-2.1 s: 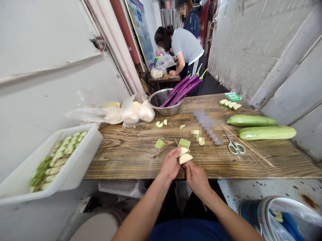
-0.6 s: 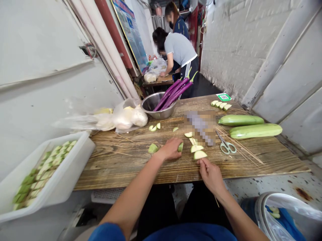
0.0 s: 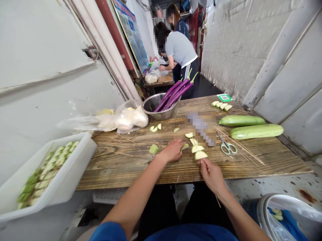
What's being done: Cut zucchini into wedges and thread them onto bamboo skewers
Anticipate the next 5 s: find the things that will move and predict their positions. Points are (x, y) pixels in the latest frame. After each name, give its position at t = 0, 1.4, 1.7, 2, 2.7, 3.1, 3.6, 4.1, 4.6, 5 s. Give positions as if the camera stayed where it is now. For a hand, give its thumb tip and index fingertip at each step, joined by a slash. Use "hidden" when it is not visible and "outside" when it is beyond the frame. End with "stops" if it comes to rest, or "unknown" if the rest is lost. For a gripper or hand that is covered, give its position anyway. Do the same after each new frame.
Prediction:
bamboo skewer with zucchini wedges: (200, 154) (180, 166) stops
left hand: (181, 152)/(187, 144) (165, 143)/(166, 143) (164, 145)/(164, 145) (164, 145)/(164, 145) (165, 146)/(165, 147) (165, 147)/(165, 146) (167, 147)/(167, 147) stops
right hand: (202, 161)/(198, 164) (185, 175)/(182, 180) (183, 176)/(181, 181) (183, 175)/(181, 181) (182, 174)/(180, 181) (182, 175)/(180, 180) (183, 175)/(180, 180) (183, 175)/(179, 177) (183, 175)/(179, 175) (183, 174)/(179, 173)

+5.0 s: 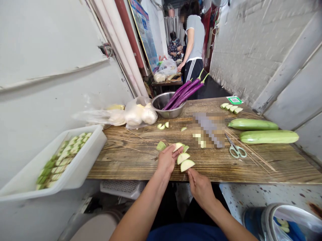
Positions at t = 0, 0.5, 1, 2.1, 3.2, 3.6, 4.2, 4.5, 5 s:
bamboo skewer with zucchini wedges: (186, 163) (186, 162) (206, 156) (192, 152) (188, 157) (189, 158) (192, 165) (215, 158) (215, 159)
half-moon zucchini wedge: (178, 147) (180, 148) (201, 143) (185, 138) (181, 141) (182, 142) (187, 151) (210, 146) (210, 146)
left hand: (176, 145)/(177, 145) (178, 147)/(180, 147) (180, 148)/(182, 139) (194, 147)/(192, 148) (186, 143)/(186, 143) (188, 145)/(190, 146) (187, 146)/(190, 148) (185, 151)/(191, 141) (192, 151)/(195, 144)
right hand: (190, 173)/(185, 172) (190, 171)/(186, 172) (207, 166)/(203, 165) (193, 162)/(189, 160) (192, 167)/(188, 171) (193, 168)/(189, 173) (197, 175)/(192, 181) (218, 170)/(213, 170) (219, 171)/(214, 172)

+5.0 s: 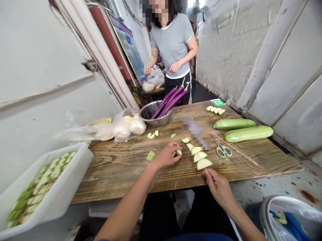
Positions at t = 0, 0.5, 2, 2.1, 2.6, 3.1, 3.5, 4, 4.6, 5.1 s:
bamboo skewer with zucchini wedges: (203, 162) (178, 171) (176, 178) stops
half-moon zucchini wedge: (197, 150) (170, 161) (167, 167) (167, 166) (167, 166) (168, 166) (168, 165) (170, 164) stops
half-moon zucchini wedge: (179, 153) (160, 151) (158, 155) (158, 155) (158, 157) (160, 156) (162, 155) (165, 153) (167, 155) (169, 157)
left hand: (180, 156)/(183, 150) (160, 148)/(163, 150) (158, 152)/(160, 151) (158, 152)/(160, 151) (159, 152)/(161, 151) (160, 150)/(163, 152) (161, 150)/(161, 152) (162, 153)/(163, 150) (164, 155)/(166, 153) (166, 155)/(167, 154)
right hand: (206, 173)/(203, 175) (184, 182)/(182, 187) (182, 187)/(179, 192) (182, 187)/(179, 192) (182, 188)/(179, 192) (181, 187)/(178, 192) (181, 187)/(177, 191) (181, 187)/(179, 193) stops

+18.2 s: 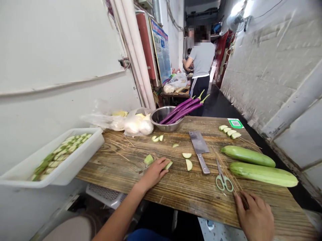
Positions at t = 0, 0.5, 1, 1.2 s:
bare bamboo skewer: (237, 187) (235, 185) (234, 189) (218, 186)
left hand: (167, 170)/(171, 161) (169, 173)/(172, 161) (170, 169)/(174, 159) (170, 169)/(172, 155)
right hand: (236, 194)/(241, 192) (240, 195)/(240, 195) (238, 202)/(235, 201) (217, 199)/(214, 197)

